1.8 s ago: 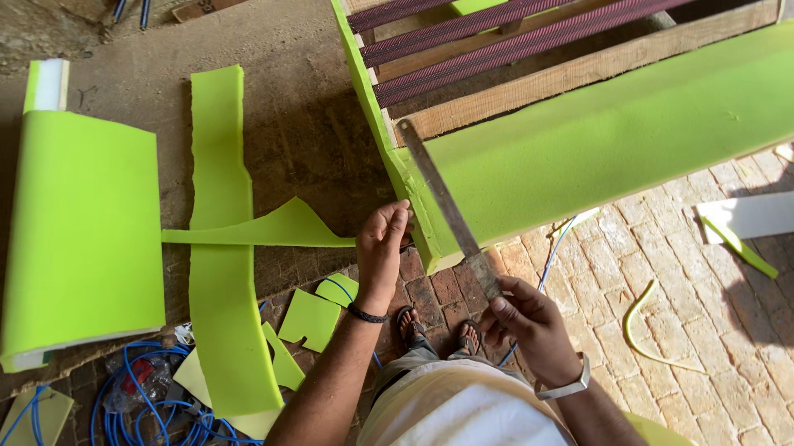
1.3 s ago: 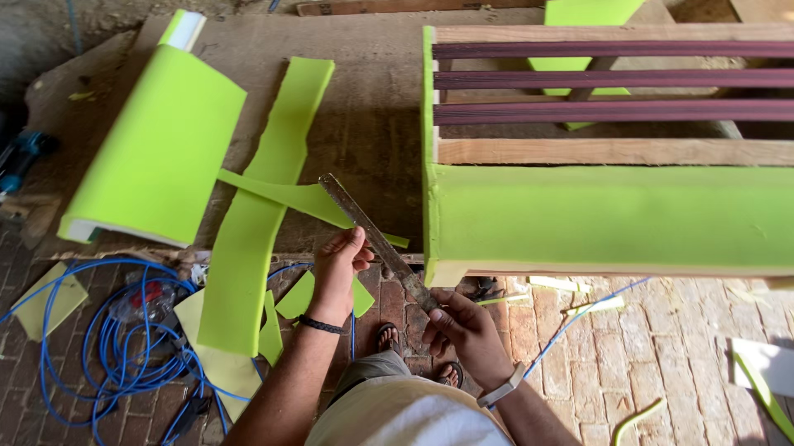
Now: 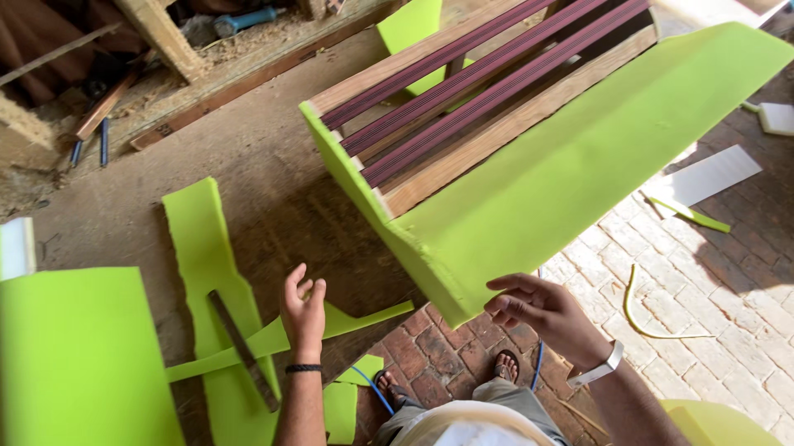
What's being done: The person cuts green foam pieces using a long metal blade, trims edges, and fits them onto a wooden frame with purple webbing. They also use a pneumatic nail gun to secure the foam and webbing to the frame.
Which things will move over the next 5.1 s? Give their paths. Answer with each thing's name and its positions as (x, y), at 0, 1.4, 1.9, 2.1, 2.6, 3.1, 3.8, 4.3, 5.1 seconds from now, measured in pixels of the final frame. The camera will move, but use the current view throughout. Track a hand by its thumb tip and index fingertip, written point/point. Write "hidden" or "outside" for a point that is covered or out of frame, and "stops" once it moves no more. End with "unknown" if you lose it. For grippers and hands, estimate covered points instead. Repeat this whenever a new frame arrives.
wooden frame with purple webbing and green foam: (515, 142) (560, 111) (525, 126) (529, 134) outside (471, 6) (469, 109) (469, 109) (475, 129)
left hand: (321, 282)/(304, 267) (458, 37)/(423, 54) (435, 41)/(402, 67) (440, 24)/(405, 53) outside (499, 91)/(470, 100) (505, 228)/(497, 249) (436, 246)/(430, 248) (260, 137)/(232, 144)
right hand: (506, 302)/(492, 288) (633, 128)/(630, 109) (612, 239)/(591, 247) (571, 234)/(547, 246) (503, 93)/(487, 124) (551, 23)/(517, 16) (579, 189)/(541, 205) (486, 195)/(467, 173) (416, 228)/(403, 167)

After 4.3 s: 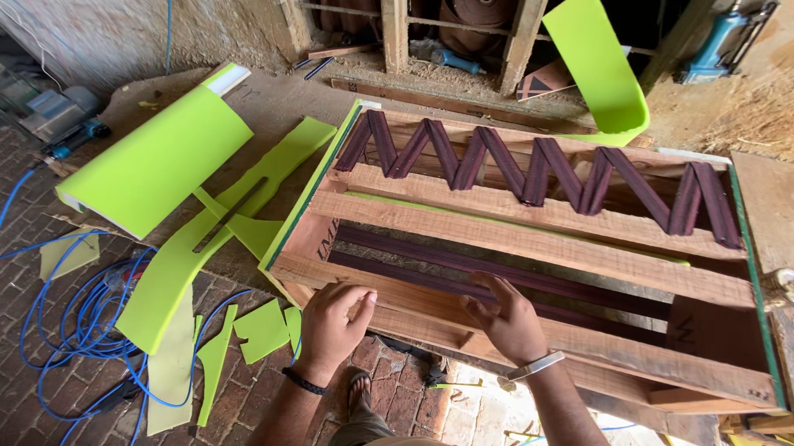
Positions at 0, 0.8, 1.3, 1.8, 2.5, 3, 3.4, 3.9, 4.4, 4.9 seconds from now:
wooden frame with purple webbing and green foam: (521, 242) (527, 256) (521, 248) (483, 222) (589, 229) (524, 228) (479, 226) (487, 213) (505, 194) (476, 73)
left hand: (373, 292)/(369, 290) (378, 144)/(367, 139) (397, 146)/(381, 115) (483, 198)/(492, 148) (653, 257)/(647, 215) (614, 241)/(611, 208) (507, 167)/(480, 168) (523, 151)/(496, 155) (518, 124)/(503, 141) outside
right hand: (462, 303)/(470, 276) (406, 283)/(440, 234) (401, 287)/(434, 232) (489, 265)/(515, 239) (777, 368)/(760, 358) (712, 331)/(705, 319) (650, 311)/(656, 299) (469, 297)/(502, 337) (474, 307)/(516, 347) (572, 148)/(620, 141)

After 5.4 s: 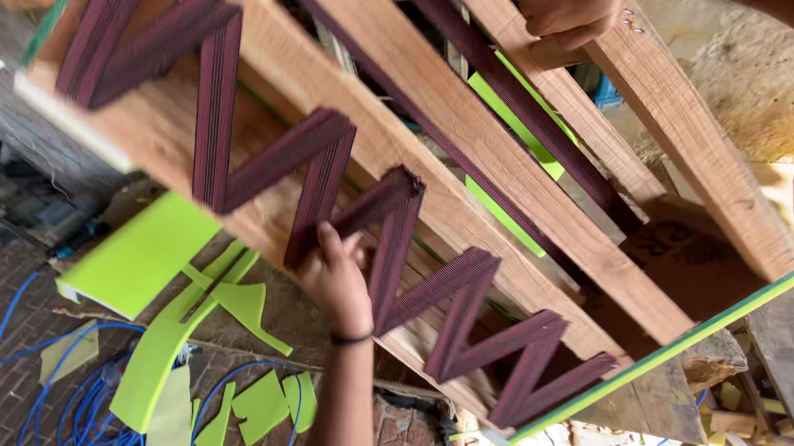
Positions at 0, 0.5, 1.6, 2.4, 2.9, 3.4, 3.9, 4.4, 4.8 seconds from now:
wooden frame with purple webbing and green foam: (434, 198) (406, 212) (398, 243) (457, 290) (562, 302) (600, 291) (503, 299) stops
left hand: (326, 225)/(352, 229) (344, 267)/(371, 268) (414, 307)/(417, 300) (510, 418)/(496, 420) outside outside outside outside outside
right hand: (526, 49)/(564, 44) (474, 45)/(489, 32) (551, 424)/(557, 396) outside outside outside outside outside outside

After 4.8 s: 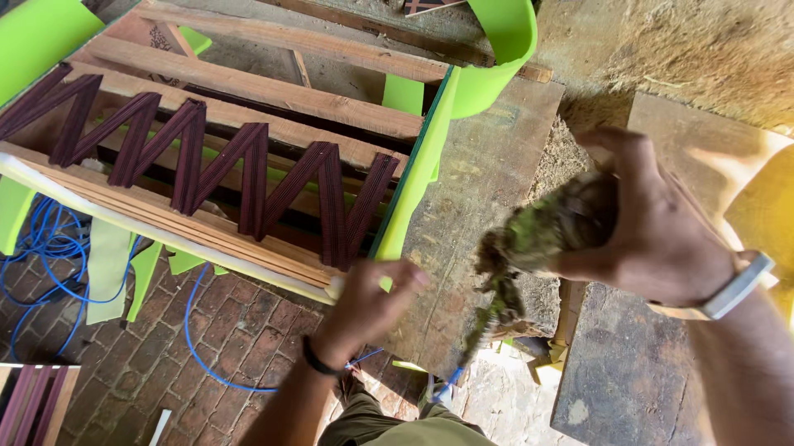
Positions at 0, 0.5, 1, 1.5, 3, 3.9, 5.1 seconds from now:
metal spray gun with cup: (540, 235) (401, 179) (468, 236) (432, 270) (491, 315) (500, 264) (485, 202)
left hand: (421, 277)/(424, 280) (383, 309)/(379, 280) (330, 389)/(360, 327) (305, 198)/(309, 197) (319, 208)/(322, 206) (313, 209)/(318, 206) (308, 209)/(314, 205)
right hand: (543, 255)/(582, 139) (397, 237)/(443, 221) (375, 301)/(421, 274) (365, 338)/(402, 308) (388, 366)/(409, 354) (409, 317)/(438, 299) (396, 261)/(430, 241)

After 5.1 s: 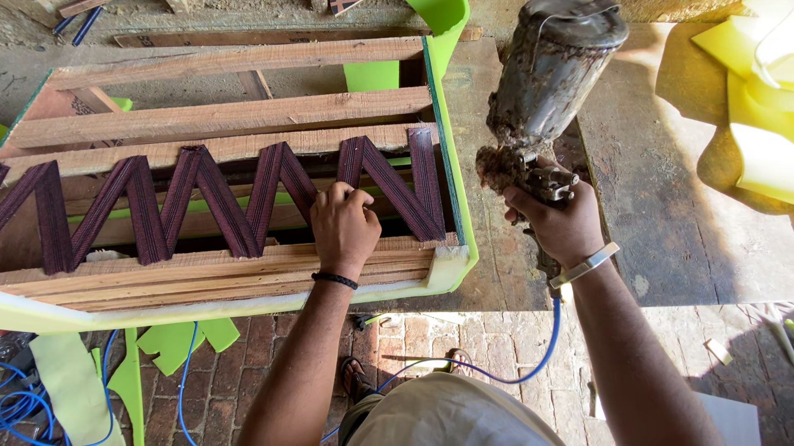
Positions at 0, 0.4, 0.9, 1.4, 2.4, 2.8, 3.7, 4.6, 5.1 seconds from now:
metal spray gun with cup: (542, 118) (542, 204) (565, 223) (592, 200) (549, 155) (585, 232) (591, 124) (591, 255) (614, 233)
left hand: (362, 210)/(364, 204) (362, 207)/(366, 200) (361, 207)/(365, 200) (361, 206)/(366, 200) (359, 206)/(364, 203) (362, 207)/(367, 203) (360, 205)/(364, 203) (365, 205)/(373, 200) (365, 201)/(372, 187)
right hand: (511, 192)/(523, 165) (526, 286)/(535, 246) (534, 306)/(541, 278) (552, 281)/(565, 252) (520, 239)/(525, 218) (559, 322)/(564, 292) (542, 196)/(556, 172) (554, 340)/(565, 300) (565, 304)/(583, 274)

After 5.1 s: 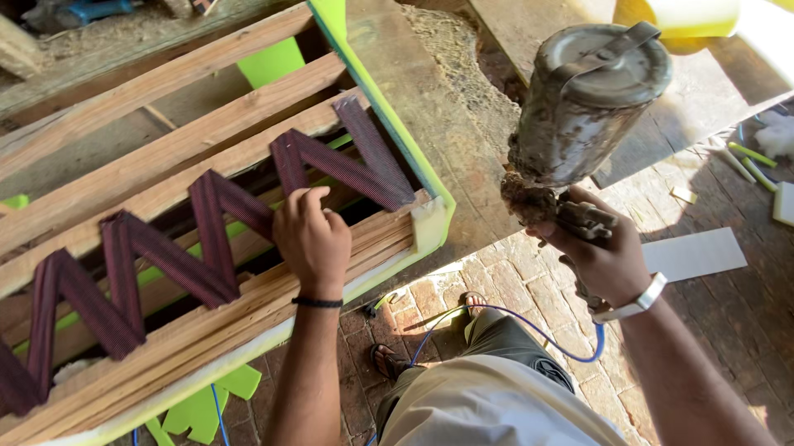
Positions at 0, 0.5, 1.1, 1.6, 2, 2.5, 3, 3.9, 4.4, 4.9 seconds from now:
metal spray gun with cup: (568, 149) (557, 52) (517, 90) (541, 76) hidden hidden hidden hidden hidden hidden
long green foam strip: hidden hidden hidden hidden outside outside outside (36, 416) outside outside
curved green foam offcut: hidden hidden hidden hidden hidden hidden (11, 383) (11, 383) (11, 383) (0, 302)
left hand: (322, 208)/(323, 191) (315, 210)/(324, 202) (317, 225)/(332, 219) (350, 220)/(349, 204) (309, 395)/(301, 384) outside outside outside outside outside
right hand: (547, 232)/(554, 198) (552, 100)/(563, 80) (521, 126)/(531, 107) (533, 130)/(553, 109) (442, 295)/(438, 291) (315, 391)/(307, 387) (233, 390)/(230, 387) outside (92, 395)/(91, 404) (66, 265)/(37, 275)

